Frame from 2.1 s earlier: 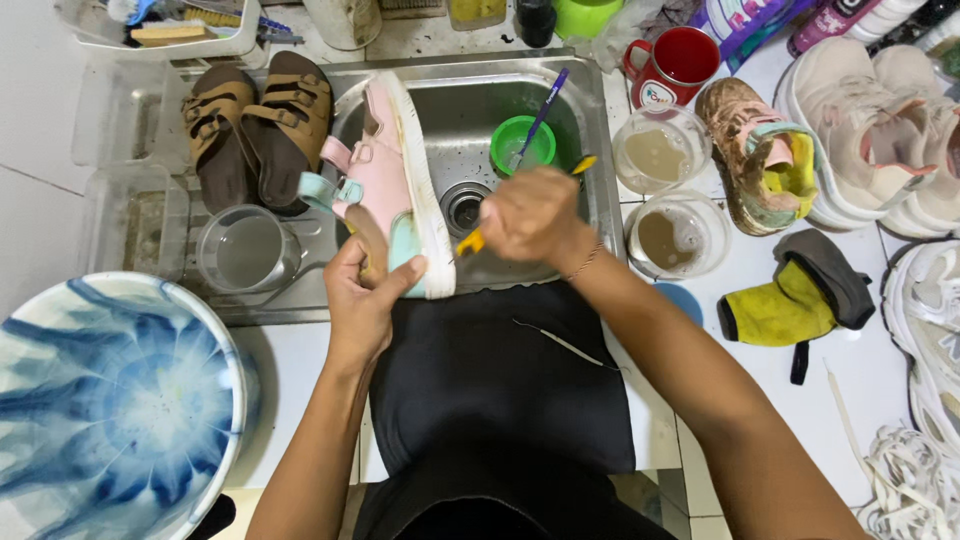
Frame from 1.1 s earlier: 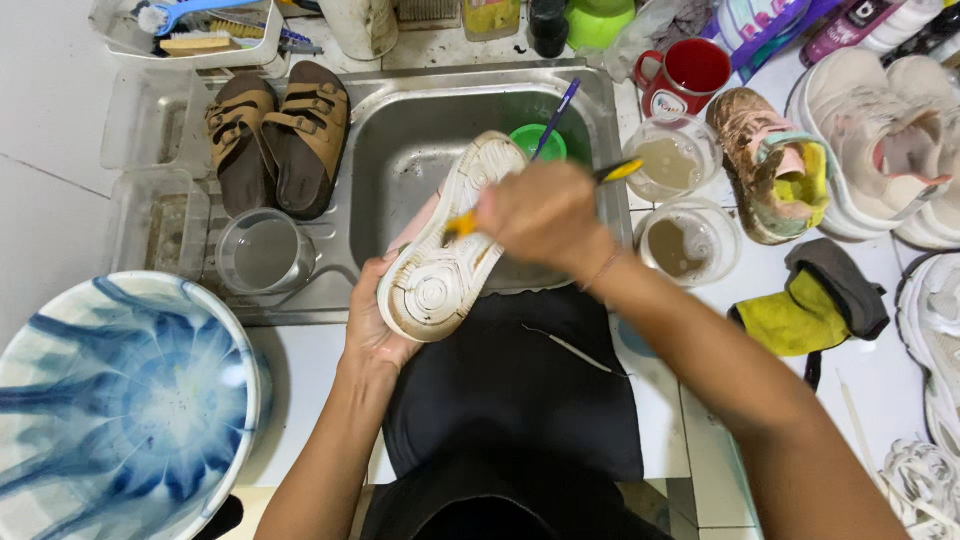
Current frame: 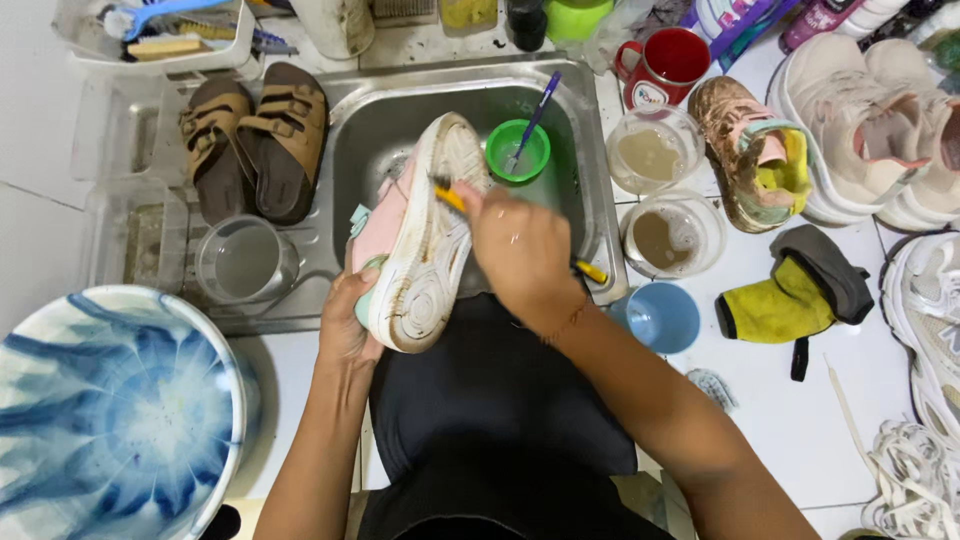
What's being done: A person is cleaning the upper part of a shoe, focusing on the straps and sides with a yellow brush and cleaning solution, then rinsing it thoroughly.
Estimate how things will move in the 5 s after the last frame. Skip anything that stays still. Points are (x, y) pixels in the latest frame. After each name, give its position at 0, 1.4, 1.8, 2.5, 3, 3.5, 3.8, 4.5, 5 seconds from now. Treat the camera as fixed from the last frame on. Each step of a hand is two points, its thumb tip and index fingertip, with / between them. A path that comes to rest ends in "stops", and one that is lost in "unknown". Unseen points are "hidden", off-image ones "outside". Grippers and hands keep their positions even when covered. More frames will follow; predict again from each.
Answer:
pink and mint child's sneaker with white sole: (423, 234) (451, 268) (457, 270) (454, 270) (455, 266) (460, 261) (462, 260) (473, 274) (468, 277)
yellow and black brush: (519, 233) (522, 231) (540, 247) (528, 249) (510, 266) (533, 251) (529, 266) (579, 263) (568, 237)
left hand: (377, 271)/(388, 257) (350, 175)/(459, 168) (367, 169)/(464, 171) (336, 175)/(448, 176) (334, 170)/(464, 155) (336, 169)/(461, 150) (355, 165)/(468, 154) (456, 167)/(480, 168) (436, 174)/(465, 175)
right hand: (457, 191)/(497, 226) (473, 183)/(482, 169) (468, 218)/(500, 218) (465, 228)/(488, 219) (445, 249)/(468, 243) (466, 239)/(495, 235) (498, 238)/(491, 204) (512, 264)/(507, 232) (500, 258)/(519, 248)

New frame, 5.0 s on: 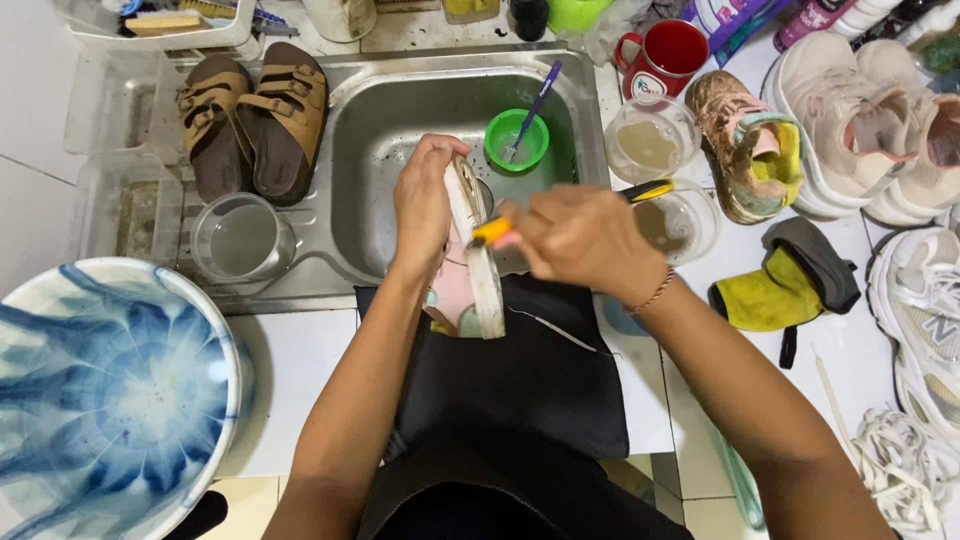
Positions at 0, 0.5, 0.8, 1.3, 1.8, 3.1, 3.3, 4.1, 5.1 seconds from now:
pink and mint child's sneaker with white sole: (468, 255) (468, 252) (470, 254) (470, 255) (469, 256) (480, 260) (477, 260) (489, 294) (425, 209)
yellow and black brush: (570, 213) (558, 235) (570, 203) (579, 178) (562, 194) (588, 172) (586, 202) (571, 182) (507, 288)
left hand: (440, 150)/(468, 153) (437, 148)/(467, 151) (440, 153)/(470, 155) (438, 155)/(468, 159) (439, 157)/(469, 161) (413, 202)/(478, 141) (393, 201)/(468, 145) (511, 286)/(470, 161) (429, 260)/(398, 226)
right hand: (503, 232)/(520, 223) (486, 265)/(508, 259) (492, 240)/(522, 232) (518, 210)/(532, 197) (517, 227)/(517, 217) (509, 201)/(547, 192) (501, 230)/(541, 218) (468, 257)/(523, 225) (464, 280)/(463, 272)

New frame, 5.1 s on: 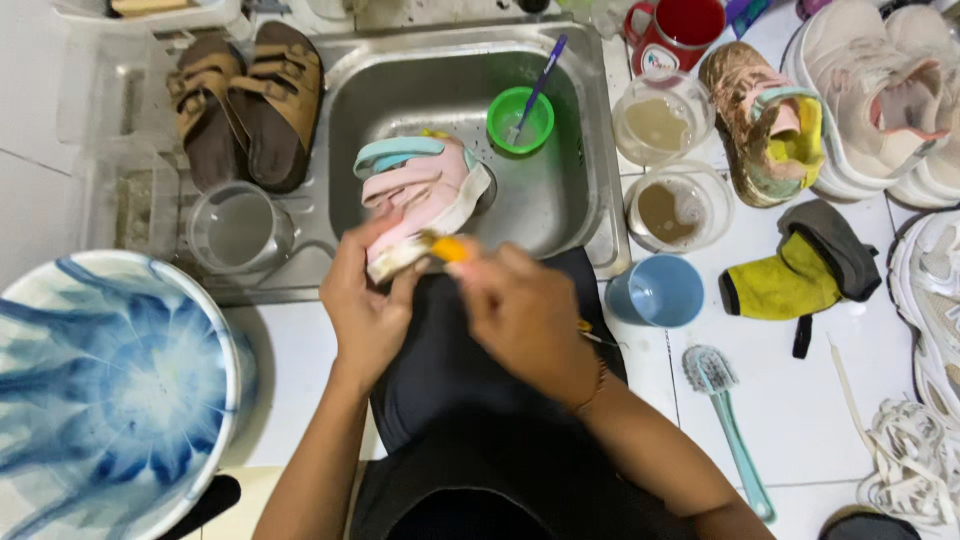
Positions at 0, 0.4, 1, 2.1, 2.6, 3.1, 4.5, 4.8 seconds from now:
pink and mint child's sneaker with white sole: (422, 202) (403, 194) (392, 187) (438, 200) (441, 204) (430, 217) (399, 223) (399, 224)
yellow and black brush: (507, 283) (516, 289) (519, 293) (540, 257) (521, 279) (565, 243) (522, 320) (522, 324)
left hand: (426, 255)/(394, 220) (424, 243)/(415, 230) (419, 239)/(426, 223) (440, 262)/(435, 236) (464, 258)/(452, 234) (403, 260)/(360, 215) (378, 262)/(330, 228) (382, 263)/(335, 228)
right hand: (462, 276)/(462, 268) (460, 277)/(466, 265) (467, 281)/(473, 247) (489, 264)/(484, 253) (466, 283)/(456, 278) (553, 230)/(539, 226) (484, 305)/(489, 285) (472, 295)/(474, 289)

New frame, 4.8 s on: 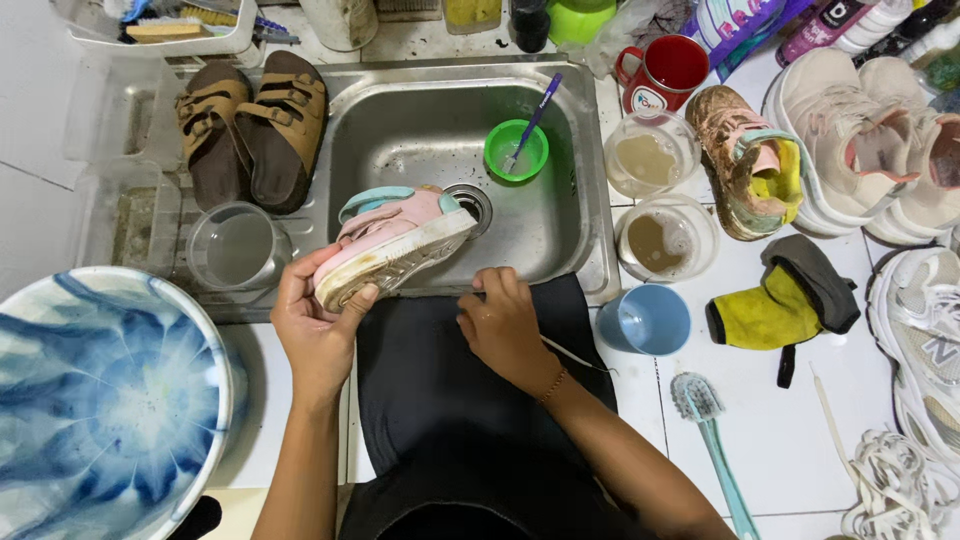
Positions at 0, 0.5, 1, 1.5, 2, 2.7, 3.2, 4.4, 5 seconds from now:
pink and mint child's sneaker with white sole: (394, 245) (385, 241) (392, 232) (400, 228) (411, 230) (409, 234) (426, 230) (434, 241) (429, 239)
thin metal pick: (562, 349) (562, 349) (562, 349) (562, 349) (558, 338) (552, 323) (457, 286) (436, 287) (438, 280)
left hand: (376, 283)/(331, 247) (323, 271)/(288, 249) (311, 257)/(295, 240) (319, 253)/(304, 236) (326, 252)/(314, 234) (330, 258)/(310, 241) (347, 261)/(323, 247) (364, 267)/(334, 248) (357, 259)/(332, 243)
right hand: (464, 315)/(466, 309) (493, 258)/(504, 264) (498, 326)/(502, 298) (496, 352)/(513, 311) (517, 336)/(527, 310) (551, 322)/(542, 314) (464, 291)/(445, 262) (447, 290)/(418, 267) (452, 286)/(427, 264)

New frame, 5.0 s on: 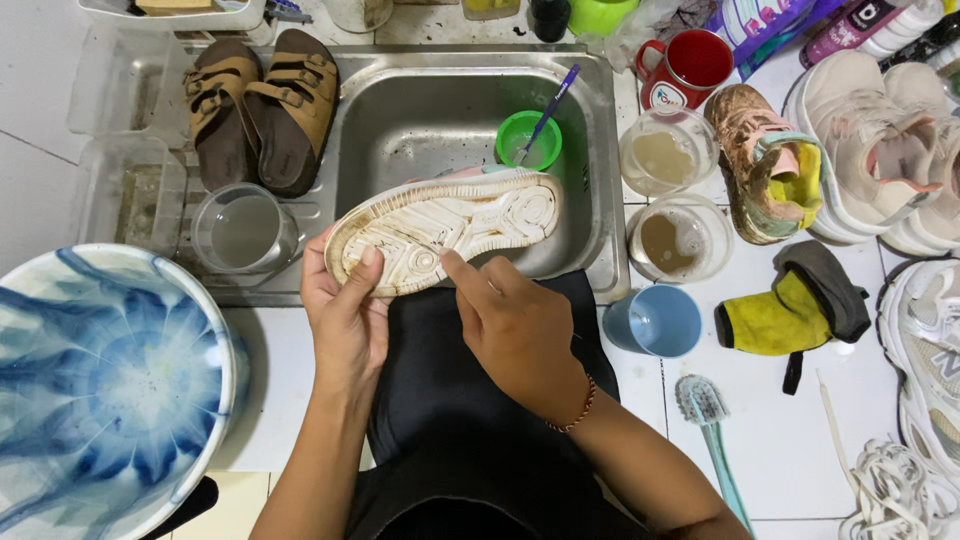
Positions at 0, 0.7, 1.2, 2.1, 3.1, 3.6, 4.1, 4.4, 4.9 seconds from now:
pink and mint child's sneaker with white sole: (442, 231) (449, 240) (454, 237) (457, 235) (449, 238) (469, 238) (467, 240) (411, 207) (407, 214)
thin metal pick: (462, 276) (475, 284) (476, 306) (487, 284) (489, 287) (483, 287) (507, 290) (505, 324) (503, 362)
left hand: (370, 248)/(344, 231) (382, 251)/(357, 235) (368, 242)/(356, 230) (361, 245)/(360, 229) (353, 245)/(352, 228) (399, 264)/(376, 221) (397, 262)/(377, 214) (345, 212)/(318, 191) (363, 224)/(318, 204)
right hand: (466, 280)/(442, 257) (479, 280)/(456, 257) (474, 313)/(454, 295) (491, 294)/(472, 274) (493, 294)/(478, 278) (488, 296)/(467, 275) (489, 283)/(476, 257) (506, 329)/(518, 320) (619, 328)/(713, 321)

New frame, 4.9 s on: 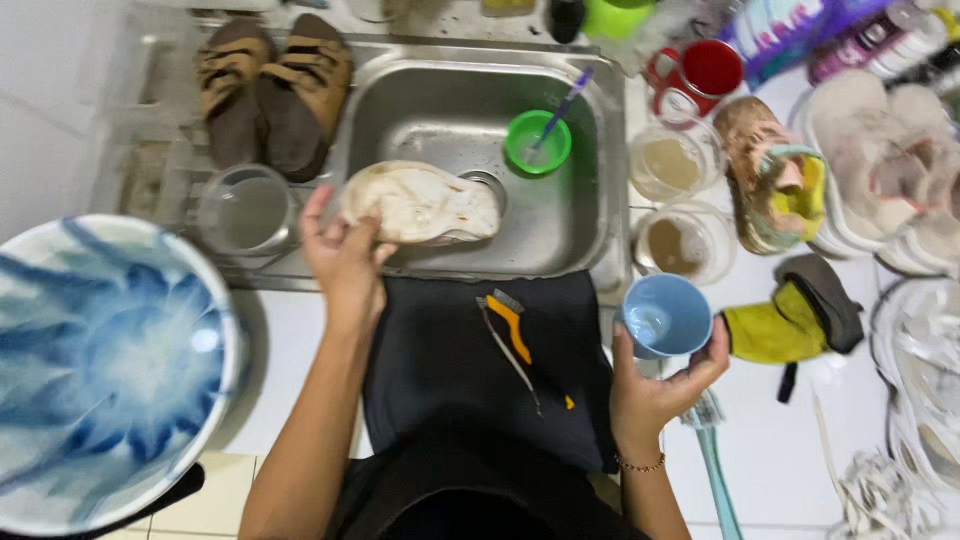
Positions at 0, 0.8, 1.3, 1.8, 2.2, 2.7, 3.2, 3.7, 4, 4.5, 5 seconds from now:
pink and mint child's sneaker with white sole: (418, 204) (434, 216) (451, 231) (457, 182) (456, 172) (475, 181) (476, 178) (458, 157) (454, 149) (440, 150) (424, 172)
light blue plastic cup: (665, 316) (447, 248) (216, 176) (502, 82) (557, 78) (517, 52) (565, 49) (620, 135) (666, 242) (665, 334) (672, 332)
left hand: (375, 211)/(330, 189) (410, 216)/(370, 195) (385, 202)/(349, 180) (441, 162)/(390, 103) (411, 122)/(372, 88) (415, 117)/(385, 97) (410, 113)/(382, 96) (376, 103)/(349, 86) (364, 99)/(340, 84) (333, 110)/(320, 92) (307, 157)/(304, 143)
right hand: (624, 327)/(718, 324) (213, 384)/(132, 401) (250, 256)/(163, 97) (496, 154)/(467, 3) (535, 149)/outside (502, 122)/outside (541, 122)/outside (599, 201)/(611, 67) (647, 292)/(670, 181) (657, 379)/(691, 294) (536, 367)/(533, 344)

